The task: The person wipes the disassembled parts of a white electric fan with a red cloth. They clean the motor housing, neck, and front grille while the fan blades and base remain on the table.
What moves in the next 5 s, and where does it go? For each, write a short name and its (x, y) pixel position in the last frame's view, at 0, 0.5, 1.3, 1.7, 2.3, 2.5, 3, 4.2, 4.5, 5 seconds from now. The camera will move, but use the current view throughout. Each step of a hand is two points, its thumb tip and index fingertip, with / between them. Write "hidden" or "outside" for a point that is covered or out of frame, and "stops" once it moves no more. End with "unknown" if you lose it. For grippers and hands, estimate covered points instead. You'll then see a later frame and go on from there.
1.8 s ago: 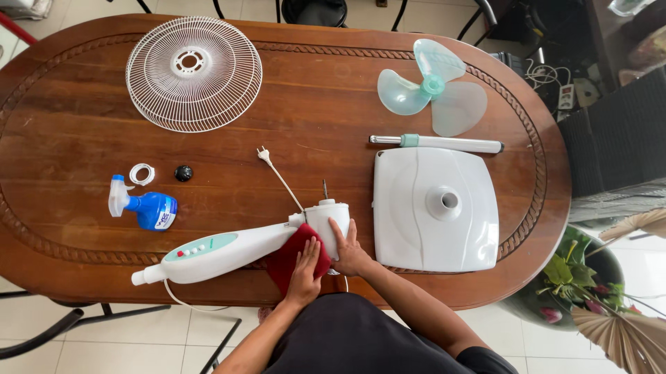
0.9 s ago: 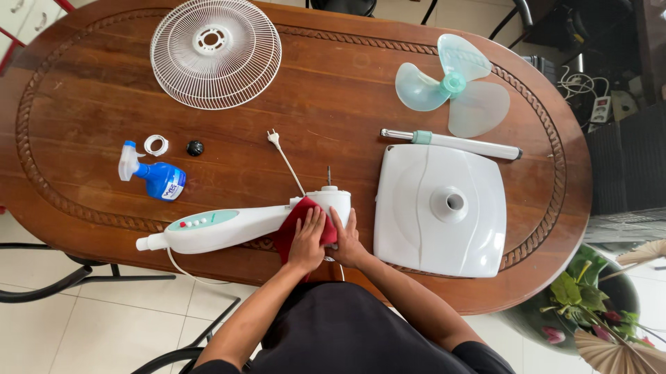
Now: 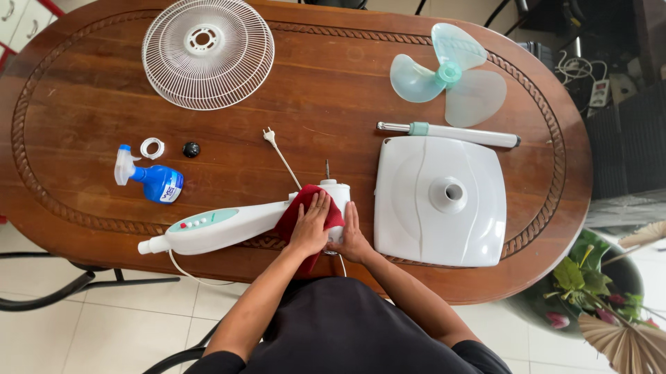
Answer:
red cloth: (303, 216) (305, 212) (310, 217) (318, 238) (339, 231) (339, 233) (341, 225) (351, 236) stops
left hand: (328, 225)/(326, 194) (330, 230)/(328, 197) (332, 235)/(331, 204) (304, 215)/(316, 211) (310, 210)/(325, 201) (317, 218)/(328, 202) (317, 221)/(322, 209) (321, 240)/(332, 224) (319, 240)/(329, 215) (317, 231)/(329, 219)
right hand: (325, 246)/(351, 202) (325, 247)/(352, 200) (329, 243)/(349, 200) (345, 254)/(356, 218) (357, 243)/(351, 234) (360, 241)/(353, 230) (375, 226)/(370, 216) (380, 234)/(380, 213) stops

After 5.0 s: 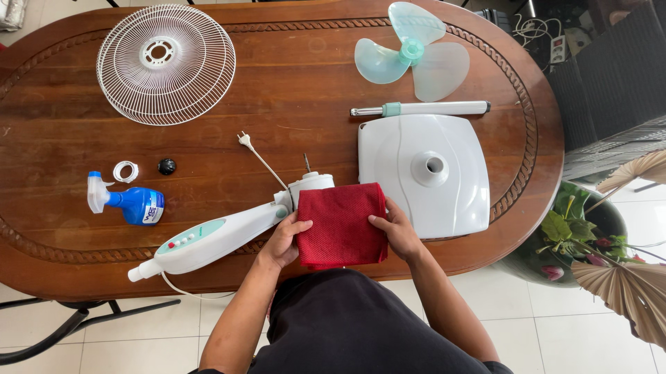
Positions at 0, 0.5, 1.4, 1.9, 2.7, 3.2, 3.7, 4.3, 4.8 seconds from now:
red cloth: (341, 225) (347, 232) (352, 226) (347, 220) (343, 204) (322, 201) (318, 193) (319, 188) (310, 193)
white fan neck with motor housing and cord: (243, 226) (243, 226) (243, 226) (243, 226) (242, 222) (244, 223) (234, 222) (230, 215) (232, 211)
left hand: (309, 221)/(319, 208) (307, 218)/(308, 217) (333, 235)/(327, 211) (340, 237)/(325, 209) (286, 231)/(280, 198) (269, 231)/(265, 199) (263, 231)/(259, 204) (264, 226)/(258, 200) (264, 223)/(256, 199)
right hand: (371, 215)/(370, 194) (380, 214)/(382, 214) (376, 217)/(368, 200) (352, 221)/(351, 212) (344, 219)/(346, 188) (317, 235)/(312, 199) (298, 207)/(311, 198) (293, 205)/(307, 185) (295, 208)/(298, 194)

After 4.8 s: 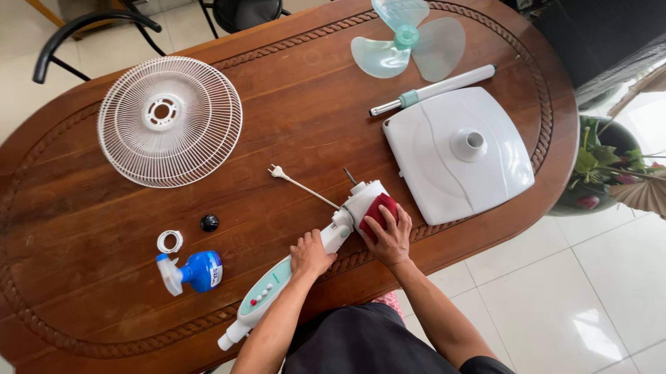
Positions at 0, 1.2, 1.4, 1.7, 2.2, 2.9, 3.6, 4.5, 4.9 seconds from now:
red cloth: (378, 214) (390, 193) (390, 209) (394, 226) (407, 217) (408, 218) (396, 225) (399, 229) (412, 220)
white fan neck with motor housing and cord: (310, 257) (316, 254) (316, 255) (315, 255) (316, 253) (315, 257) (315, 255) (317, 255) (324, 261)
left hand: (335, 257)/(317, 235) (335, 258)/(318, 236) (335, 259)/(318, 237) (336, 258)/(319, 235) (336, 257)/(320, 235) (336, 258)/(320, 237) (337, 260)/(321, 237) (342, 262)/(324, 239) (345, 266)/(328, 244)
right hand: (365, 233)/(368, 219) (372, 201)/(382, 186) (375, 225)/(382, 210) (386, 245)/(388, 229) (397, 219)/(409, 209) (398, 219)/(408, 209) (376, 236)/(387, 228) (380, 251)/(388, 231) (395, 236)/(409, 208)

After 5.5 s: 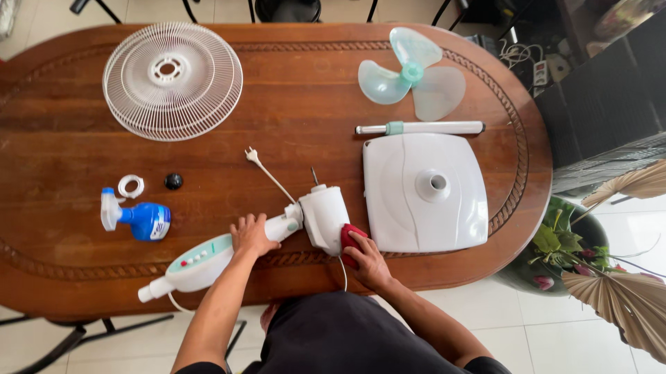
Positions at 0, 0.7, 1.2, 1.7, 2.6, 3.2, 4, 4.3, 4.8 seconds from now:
red cloth: (352, 242) (406, 209) (379, 234) (380, 234) (389, 234) (415, 241) (393, 256) (394, 268) (397, 265)
white fan neck with motor housing and cord: (254, 239) (257, 235) (254, 240) (263, 242) (307, 202) (344, 170) (360, 155) (354, 158) (360, 162)
left hand: (279, 247)/(264, 218) (239, 270)/(224, 230) (197, 292)/(174, 256) (217, 291)/(194, 258) (292, 262)/(262, 248) (346, 225)/(313, 218) (376, 207)/(339, 199) (366, 215)/(331, 205) (371, 235)/(330, 217)
right hand: (352, 264)/(345, 251) (402, 228)/(410, 202) (378, 251)/(382, 226) (377, 248)/(385, 224) (387, 251)/(395, 225) (412, 258)/(421, 233) (395, 263)/(398, 239) (397, 274)/(396, 249) (399, 279)/(404, 254)

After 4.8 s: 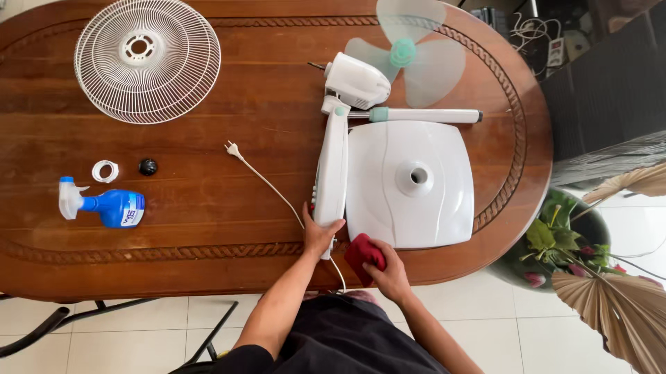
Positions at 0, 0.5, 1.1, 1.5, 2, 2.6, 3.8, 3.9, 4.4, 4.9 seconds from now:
red cloth: (364, 257) (362, 270) (369, 275) (358, 287) (338, 284) (262, 296) (213, 266) (216, 256) (204, 255) (211, 248)
left hand: (341, 226)/(303, 207) (343, 221)/(313, 208) (344, 222)/(313, 211) (345, 219)/(316, 208) (324, 243)/(310, 225) (260, 305)/(263, 281) (217, 254)/(217, 230) (210, 252)/(214, 223) (210, 245)/(220, 227) (204, 241)/(213, 234)
right hand: (365, 270)/(371, 245) (363, 281)/(367, 254) (371, 284)/(376, 257) (361, 294)/(365, 267) (340, 292)/(344, 265) (263, 300)/(266, 281) (225, 253)/(222, 256) (225, 246)/(223, 251) (207, 242)/(203, 237) (297, 238)/(317, 227)

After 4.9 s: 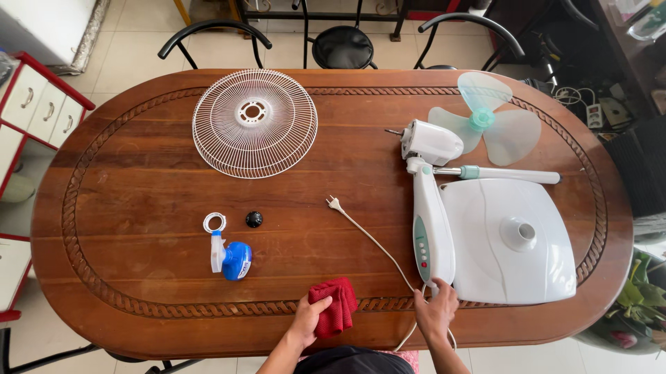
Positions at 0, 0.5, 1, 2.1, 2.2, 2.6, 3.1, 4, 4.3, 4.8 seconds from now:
red cloth: (334, 304) (359, 303) (417, 320) (438, 325) (440, 326) (450, 325) (450, 326) (396, 302) (352, 321) (326, 324)
left hand: (328, 297)/(332, 289) (354, 290)/(357, 285) (416, 308)/(408, 298) (435, 309)/(425, 309) (436, 308)/(429, 307) (439, 304)/(438, 307) (446, 305)/(439, 304) (386, 290)/(388, 289) (341, 309)/(342, 301) (320, 310)/(319, 304)
right hand: (415, 292)/(435, 280) (421, 311)/(439, 298) (429, 306)/(421, 307) (439, 264)/(419, 278) (438, 261)/(419, 274) (439, 264)/(421, 274) (440, 265)/(421, 279) (440, 276)/(436, 267) (440, 296)/(456, 271) (398, 344)/(389, 311)

